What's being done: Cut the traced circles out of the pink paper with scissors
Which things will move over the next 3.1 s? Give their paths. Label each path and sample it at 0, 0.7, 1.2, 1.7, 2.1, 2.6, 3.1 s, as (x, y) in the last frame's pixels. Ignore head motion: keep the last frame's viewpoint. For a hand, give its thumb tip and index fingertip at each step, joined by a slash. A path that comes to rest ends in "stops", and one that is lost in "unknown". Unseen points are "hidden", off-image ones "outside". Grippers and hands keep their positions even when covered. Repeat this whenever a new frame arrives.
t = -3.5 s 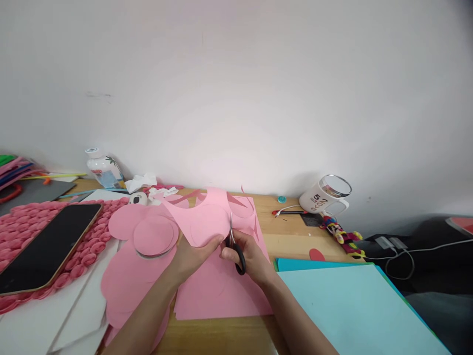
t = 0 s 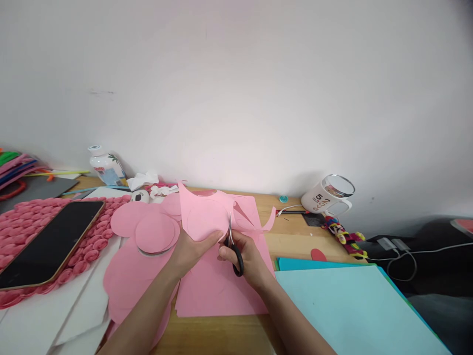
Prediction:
left hand: (219, 229)/(216, 217) (218, 228)/(215, 215) (219, 228)/(216, 217) (218, 228)/(213, 225) (217, 226)/(213, 224) (221, 232)/(218, 232) (221, 233)/(220, 228)

